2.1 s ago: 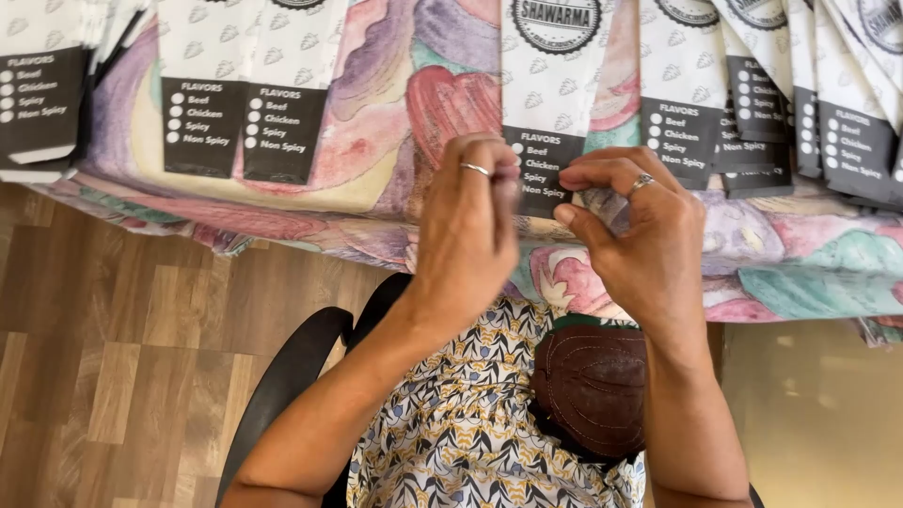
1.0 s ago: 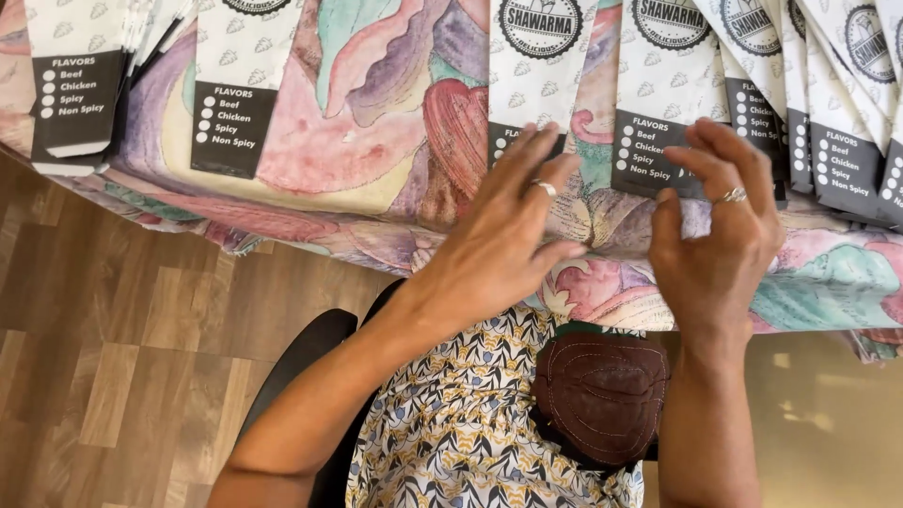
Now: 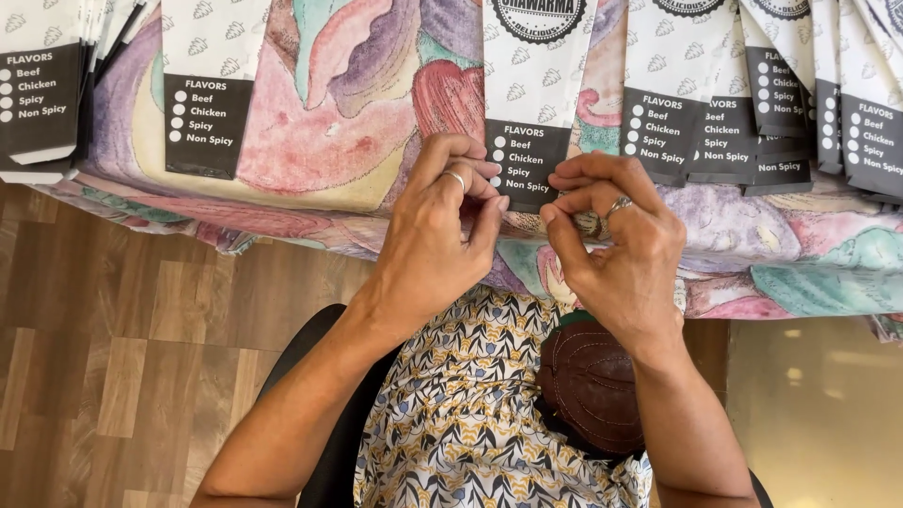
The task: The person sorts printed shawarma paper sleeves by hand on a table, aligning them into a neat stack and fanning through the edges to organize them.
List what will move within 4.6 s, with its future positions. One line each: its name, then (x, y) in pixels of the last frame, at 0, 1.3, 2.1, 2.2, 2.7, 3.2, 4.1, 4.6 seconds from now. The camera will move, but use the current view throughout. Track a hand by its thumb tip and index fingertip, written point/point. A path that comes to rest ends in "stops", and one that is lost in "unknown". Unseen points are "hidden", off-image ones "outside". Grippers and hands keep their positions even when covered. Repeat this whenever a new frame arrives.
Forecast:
black and white shawarma sleeve: (533, 85) (556, 74) (664, 59) stops
black and white shawarma sleeve: (214, 56) (210, 43) (508, 75) (504, 74) (503, 81) (501, 81) (487, 82) (537, 63)
left hand: (499, 195)/(484, 201) (322, 124)/(260, 85) (481, 216)/(485, 182) (478, 210)/(480, 196) (485, 196)/(472, 196) (455, 198)/(472, 163) (459, 189)/(465, 146) (456, 166)/(475, 131)
right hand: (554, 201)/(554, 214) (555, 209)/(536, 182) (519, 222)/(529, 191) (524, 219)/(535, 198) (532, 199)/(533, 204) (523, 201)/(532, 174) (514, 200)/(528, 172) (558, 186)/(541, 163)

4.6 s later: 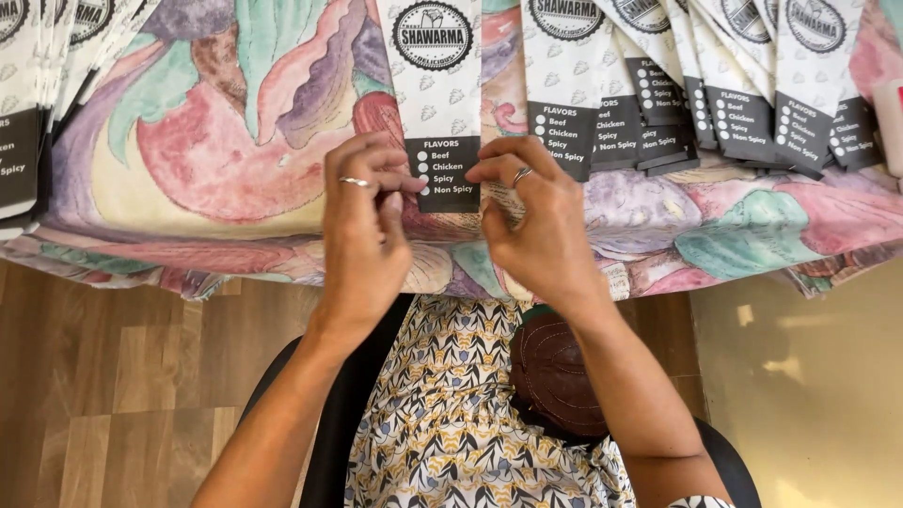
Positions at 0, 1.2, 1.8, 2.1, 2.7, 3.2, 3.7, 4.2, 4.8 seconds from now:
black and white shawarma sleeve: (439, 99) (615, 46) stops
black and white shawarma sleeve: hidden (325, 100) (490, 100) (495, 101) (502, 109) (494, 106) (536, 100) stops
black and white shawarma sleeve: hidden hidden (356, 108) (355, 104) (355, 104) (355, 104) (449, 106) stops
black and white shawarma sleeve: hidden (193, 124) (269, 126) stops
left hand: (395, 193)/(404, 160) (352, 119)/(300, 67) (379, 173)/(356, 83) (492, 225)/(496, 204) (497, 214)/(489, 216) (470, 223)/(489, 202) (483, 223)/(501, 163) (456, 234)/(452, 217) (428, 222)/(454, 207)
right hand: (488, 200)/(469, 182) (625, 107)/(609, 89) (507, 205)/(492, 182) (510, 224)/(517, 208) (521, 212)/(527, 216) (541, 216)/(520, 194) (541, 197)/(533, 187) (476, 230)/(485, 221) (485, 219)/(484, 208)

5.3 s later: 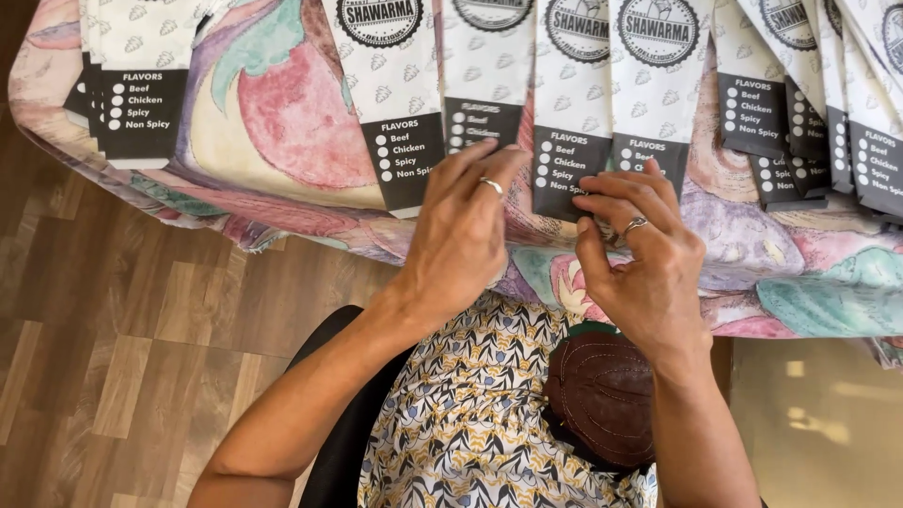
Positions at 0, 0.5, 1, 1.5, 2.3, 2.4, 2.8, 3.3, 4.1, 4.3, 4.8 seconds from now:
black and white shawarma sleeve: (487, 73) (498, 78) (497, 91) stops
black and white shawarma sleeve: (392, 85) (392, 85) (392, 85) (383, 84) (414, 73) (411, 75) (403, 74) (409, 75) stops
black and white shawarma sleeve: hidden hidden hidden hidden hidden hidden hidden hidden (175, 41) (333, 67) (356, 59)
left hand: (502, 198)/(525, 150) (489, 214)/(486, 189) (483, 198)/(472, 199) (409, 174)/(417, 160) (409, 202)/(405, 183) (403, 199)/(400, 187) (386, 185)/(390, 177) (401, 188)/(405, 159) (231, 124)/(217, 63) (327, 187)/(356, 112) (358, 171)/(342, 140)
right hand: (585, 215)/(575, 206) (498, 220)/(507, 190) (501, 204)/(510, 209) (514, 205)/(496, 187) (420, 205)/(432, 183) (421, 205)/(431, 190) (432, 191)/(428, 187) (406, 184)/(410, 174) (440, 193)/(405, 164) (439, 198)/(408, 171) (446, 182)/(405, 169)

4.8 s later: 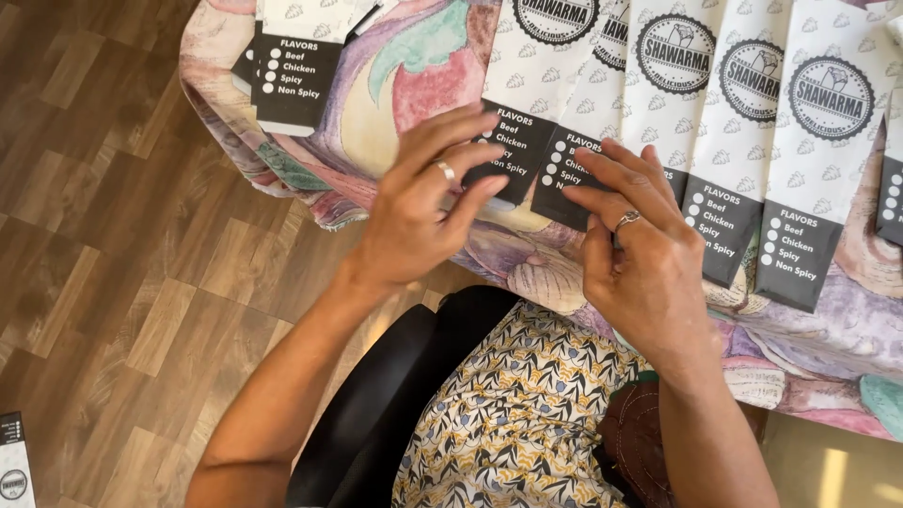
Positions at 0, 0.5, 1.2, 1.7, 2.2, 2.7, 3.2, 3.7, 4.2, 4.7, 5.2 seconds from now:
black and white shawarma sleeve: (593, 102) (608, 115) stops
black and white shawarma sleeve: (536, 73) (537, 73) (523, 74) (550, 67) (567, 78) (576, 86) stops
black and white shawarma sleeve: hidden hidden (333, 11) (424, 44) (457, 60) (468, 57) (475, 57) (482, 59) (488, 60) (500, 60) (500, 60)
black and white shawarma sleeve: hidden hidden hidden (327, 23) (327, 23) (327, 23) (327, 23) (362, 35) (369, 35) (378, 46) (382, 46)
left hand: (508, 182)/(503, 150) (484, 187)/(476, 185) (428, 152)/(467, 136) (389, 129)/(427, 61) (445, 133)/(442, 86) (424, 178)/(414, 126) (410, 157)/(388, 79) (358, 130)/(344, 62) (350, 138)/(327, 91) (365, 136)/(320, 73) (295, 95)/(270, 41)
right hand: (603, 212)/(564, 192) (504, 198)/(509, 201) (521, 197)/(521, 192) (518, 203)/(508, 181) (520, 199)/(518, 172) (447, 182)/(451, 179) (469, 180)/(457, 168) (464, 180)/(446, 161) (437, 167)/(422, 151) (389, 147)/(394, 154) (398, 155)/(377, 136)

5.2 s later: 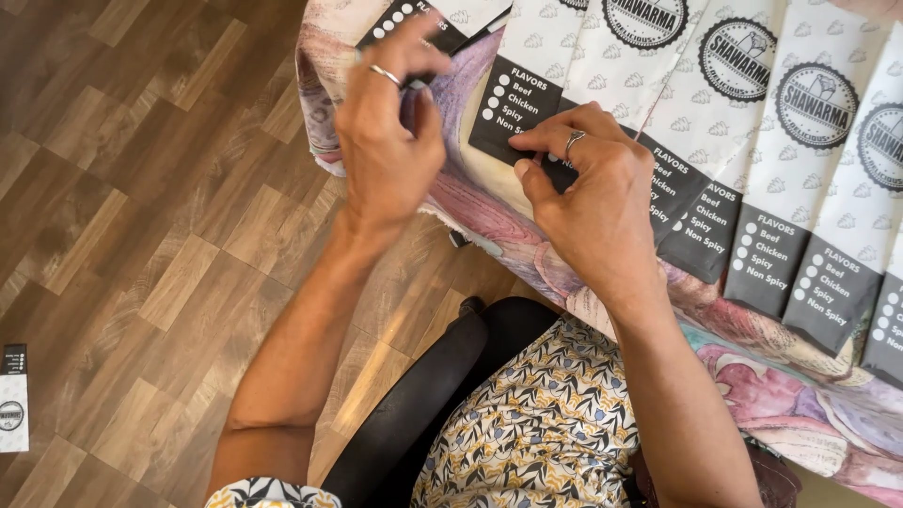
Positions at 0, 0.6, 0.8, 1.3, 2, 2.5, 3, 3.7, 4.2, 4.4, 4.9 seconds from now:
black and white shawarma sleeve: (536, 49) (545, 41) (546, 43) (547, 42) (549, 48) (569, 46) stops
black and white shawarma sleeve: (444, 17) (460, 12) (479, 27) (485, 29) (485, 29) (485, 29) (485, 29) hidden hidden hidden hidden
left hand: (420, 83)/(426, 26) (435, 55)/(424, 9) (491, 112)/(467, 42) (421, 55)/(399, 2) (418, 66)/(445, 25) (431, 63)/(437, 28) (694, 167)/(729, 138) outside outside outside outside
right hand: (524, 164)/(510, 142) (525, 161)/(514, 142) (523, 162)/(515, 139) (525, 162)/(520, 140) (508, 161)/(501, 123) (509, 161)/(534, 142) outside outside outside outside outside

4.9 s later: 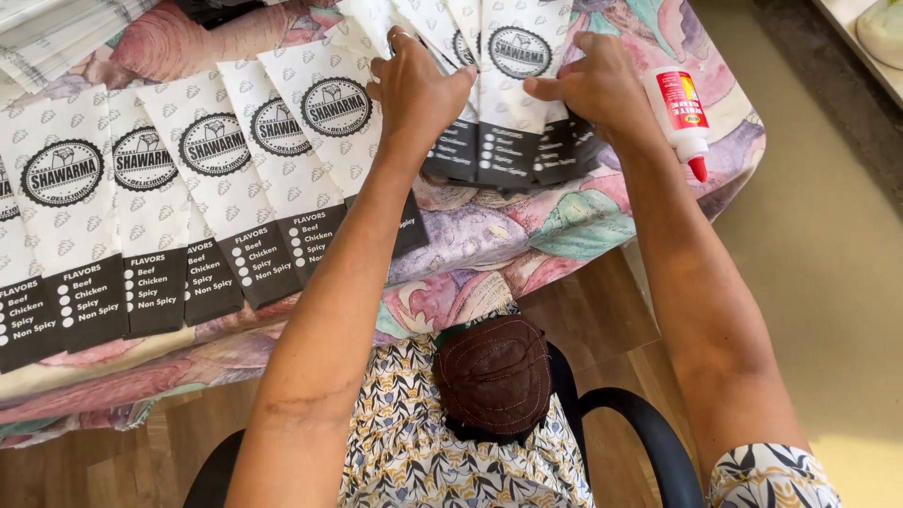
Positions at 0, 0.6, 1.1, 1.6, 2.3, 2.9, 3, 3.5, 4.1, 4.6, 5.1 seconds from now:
bunch of shawarma paper sleeves: (501, 82) (522, 92) (482, 60) (487, 62) (475, 80) (459, 46) (455, 46) (448, 52) (434, 75) (436, 105) (456, 102)
left hand: (473, 72)/(391, 31) (484, 92)/(417, 60) outside (434, 39)/(443, 39) (398, 15)/(429, 13) (390, 2)/outside (384, 6)/outside (361, 49)/(391, 31) (366, 113)/(353, 108) (341, 157)/(272, 61) (373, 157)/(307, 55)
right hand: (524, 88)/(578, 45) (538, 94)/(563, 53) (476, 30)/(509, 3) (583, 64)/outside (581, 138)/(577, 85) (509, 142)/(560, 49) (504, 175)/(547, 6) (535, 131)/(643, 1) (540, 118)/(577, 92) (535, 145)/(579, 83) (541, 149)/(577, 96)

